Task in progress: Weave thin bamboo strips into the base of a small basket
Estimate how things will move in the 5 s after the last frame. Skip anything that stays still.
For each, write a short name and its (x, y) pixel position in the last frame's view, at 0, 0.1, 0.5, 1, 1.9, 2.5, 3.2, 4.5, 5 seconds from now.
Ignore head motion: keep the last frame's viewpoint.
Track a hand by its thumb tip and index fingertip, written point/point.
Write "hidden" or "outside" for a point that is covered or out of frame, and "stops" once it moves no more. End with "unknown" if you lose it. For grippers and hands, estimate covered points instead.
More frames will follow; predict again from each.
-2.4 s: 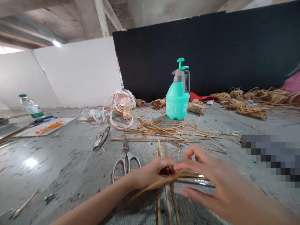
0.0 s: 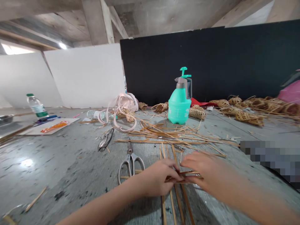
left hand: (178, 185)/(188, 192) (178, 187)/(185, 193) (172, 211)/(185, 182) (172, 211)/(181, 182) (172, 213)/(181, 185) (174, 208)/(183, 184) (174, 209)/(184, 184) (172, 202)/(182, 183) (173, 202)/(186, 184)

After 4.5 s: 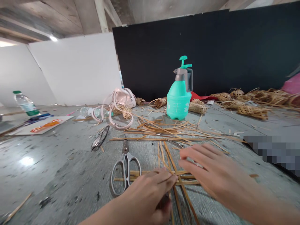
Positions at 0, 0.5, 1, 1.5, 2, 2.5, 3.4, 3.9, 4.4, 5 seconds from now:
woven bamboo strip base: (172, 178) (173, 178) (172, 177) (172, 177) (169, 177) (169, 177) (168, 177) (169, 177) (168, 179) (166, 179)
left hand: (169, 208)/(181, 185) (170, 208)/(185, 186) (170, 207)/(183, 186) (169, 207)/(184, 185) (168, 207)/(180, 187) (154, 194)/(169, 183) (159, 189)/(168, 180) (160, 186)/(168, 174) (158, 186)/(164, 186) (155, 188)/(163, 181)
right hand: (190, 167)/(184, 172) (191, 171)/(186, 180) (187, 178)/(180, 185) (180, 174)/(182, 179) (180, 171)/(179, 171) (183, 179)/(181, 186) (183, 181)/(172, 184) (184, 182)/(172, 182) (190, 147)/(185, 152) (179, 123)/(178, 129)

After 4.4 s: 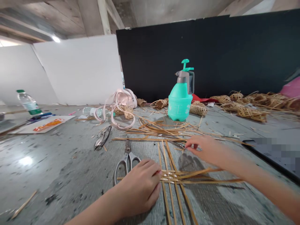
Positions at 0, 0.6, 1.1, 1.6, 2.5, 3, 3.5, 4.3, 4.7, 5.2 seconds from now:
silver scissors: (128, 157) (128, 157) (128, 157) (128, 157) (128, 157) (135, 181) (150, 173) (177, 160) (174, 171) (175, 177)
single thin bamboo strip: hidden (168, 123) (172, 112) (182, 105) (173, 175) (132, 174) (131, 168) (151, 162) (151, 168) (153, 175)
left hand: (161, 184)/(167, 185) (158, 186)/(165, 180) (158, 187)/(165, 182) (158, 187)/(166, 182) (159, 161)/(162, 161) (135, 153)/(130, 169) (126, 151)/(128, 166) (156, 160)/(158, 172) (165, 170)/(166, 187) (168, 177)/(166, 194)
right hand: (191, 147)/(187, 152) (180, 124)/(179, 130) (180, 117)/(180, 116) (189, 109)/(188, 112) (184, 187)/(177, 186) (130, 163)/(132, 163) unknown

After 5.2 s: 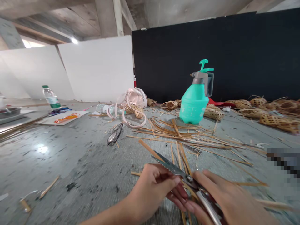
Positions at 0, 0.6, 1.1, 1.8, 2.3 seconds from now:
silver scissors: (191, 181) (198, 176) (197, 178) (204, 172) (210, 168)
single thin bamboo strip: (173, 174) (171, 165) (172, 163) (169, 164) (166, 159)
left hand: (191, 179)/(188, 196) (177, 163)/(176, 172) (178, 163)/(175, 170) (174, 161)/(168, 164) (168, 153)/(156, 158)
right hand: (187, 198)/(192, 191) (194, 191)/(200, 185) (195, 191)/(192, 192) (198, 180)/(196, 180) (206, 180)/(201, 170)

